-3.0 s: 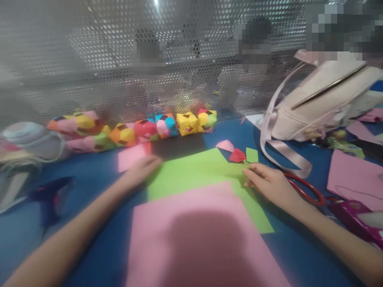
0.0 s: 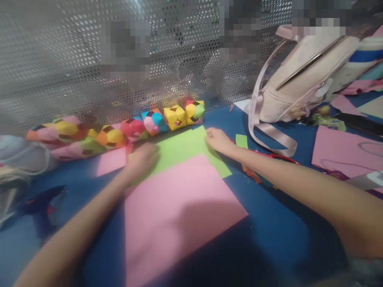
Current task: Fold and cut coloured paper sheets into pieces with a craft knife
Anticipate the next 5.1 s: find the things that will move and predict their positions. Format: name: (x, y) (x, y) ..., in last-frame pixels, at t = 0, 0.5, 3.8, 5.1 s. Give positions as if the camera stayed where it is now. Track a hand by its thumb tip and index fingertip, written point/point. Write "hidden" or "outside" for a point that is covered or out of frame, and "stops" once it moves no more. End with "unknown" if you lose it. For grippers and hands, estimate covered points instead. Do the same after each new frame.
large pink paper sheet: (178, 209) (180, 210) (195, 202) (202, 207)
lime green paper sheets: (178, 149) (167, 157) stops
left hand: (157, 153)/(159, 153) (159, 156)/(161, 156) (193, 251)/(206, 242) (176, 194)/(182, 194)
right hand: (207, 137)/(204, 138) (205, 161)/(204, 162) (216, 164)/(221, 170) (202, 162)/(197, 153)

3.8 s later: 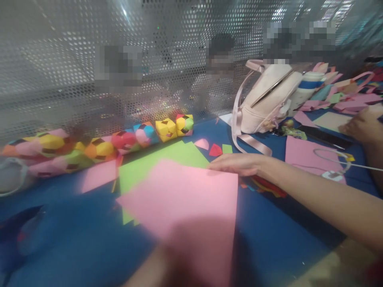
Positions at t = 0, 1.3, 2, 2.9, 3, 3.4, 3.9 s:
large pink paper sheet: (189, 211) (197, 217) (200, 222) (198, 231) (198, 233) (199, 228) (199, 243)
left hand: (188, 264)/(201, 254) (169, 206)/(176, 206) (162, 202)/(168, 203) (152, 190)/(154, 195) (153, 191)/(154, 195) (152, 189)/(153, 195) (149, 196)/(152, 200)
right hand: (206, 172)/(211, 179) (194, 172)/(189, 163) (192, 170)/(187, 162) (184, 180)/(182, 185) (186, 182)/(181, 186) (185, 175)/(179, 180) (191, 214)/(182, 216)

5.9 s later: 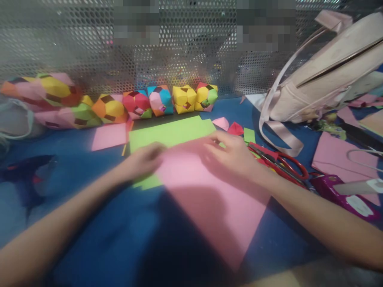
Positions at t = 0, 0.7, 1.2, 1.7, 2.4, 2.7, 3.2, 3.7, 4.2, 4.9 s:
large pink paper sheet: (212, 190) (221, 203) (222, 203) (223, 204) stops
left hand: (163, 160)/(166, 154) (157, 165)/(157, 165) (154, 164)/(155, 168) (154, 165)/(157, 169) (158, 167)/(159, 169) (157, 167)/(160, 169) (157, 166)/(159, 168) (157, 166)/(159, 169) (155, 164)/(157, 167) (153, 165)/(154, 168)
right hand: (209, 146)/(209, 150) (212, 198)/(201, 197) (215, 208)/(201, 207) (216, 210)/(202, 209) (214, 214)/(204, 212) (214, 215)/(204, 212) (212, 215)/(204, 211) (213, 215)/(204, 211) (218, 217)/(204, 212) (214, 222)/(202, 217)

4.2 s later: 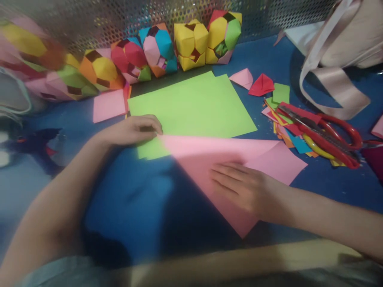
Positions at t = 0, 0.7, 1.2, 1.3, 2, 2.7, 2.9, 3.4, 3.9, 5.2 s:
left hand: (156, 135)/(159, 138) (154, 135)/(156, 139) (164, 137)/(162, 141) (164, 137)/(162, 141) (159, 135)/(160, 140) (158, 136)/(159, 139) (158, 136)/(159, 139) (155, 137)/(158, 138) (162, 145)/(163, 150) (186, 167)/(172, 156)
right hand: (226, 188)/(211, 183) (221, 192)/(209, 187) (220, 193)/(209, 187) (219, 194)/(209, 188) (218, 194)/(209, 189) (220, 194)/(210, 189) (219, 194)/(211, 189) (218, 195)/(210, 189) (217, 194)/(210, 187) (221, 192)/(211, 188)

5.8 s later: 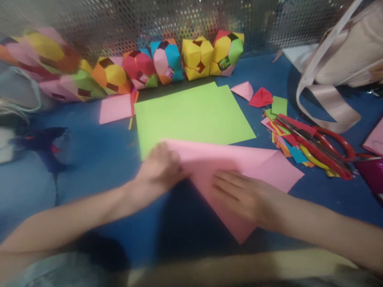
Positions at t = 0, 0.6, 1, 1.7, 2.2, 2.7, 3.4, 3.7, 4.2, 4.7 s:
left hand: (186, 169)/(173, 158) (186, 169)/(174, 163) (188, 170)/(175, 163) (193, 178)/(196, 175) (204, 188)/(201, 172) unknown
right hand: (226, 197)/(211, 191) (224, 200)/(213, 191) (224, 199)/(212, 192) (224, 197)/(211, 189) (217, 193)/(214, 193) (165, 175)/(163, 153) (249, 179)/(249, 151) (185, 169)/(179, 153) (187, 166)/(179, 144) (261, 177)/(259, 149)

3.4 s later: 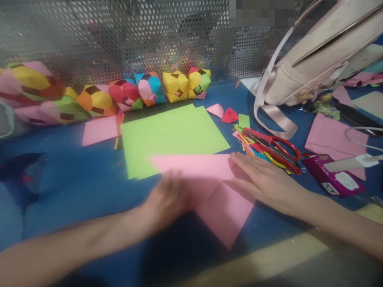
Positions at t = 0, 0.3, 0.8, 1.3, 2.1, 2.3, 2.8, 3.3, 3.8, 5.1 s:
left hand: (192, 199)/(189, 183) (195, 199)/(190, 180) (195, 200)/(188, 181) (189, 197)/(192, 185) (185, 178)/(177, 179) (184, 175)/(179, 175) (191, 175)/(199, 162) (184, 178)/(189, 164) (183, 177)/(189, 161) (184, 174)/(193, 160)
right hand: (229, 185)/(227, 160) (172, 182)/(166, 168) (175, 180)/(166, 159) (239, 181)/(235, 157) (203, 186)/(201, 160) (224, 176)/(226, 153) (196, 187)/(193, 159) (210, 159)/(214, 139) (196, 130)/(205, 118) (194, 169)/(195, 150)

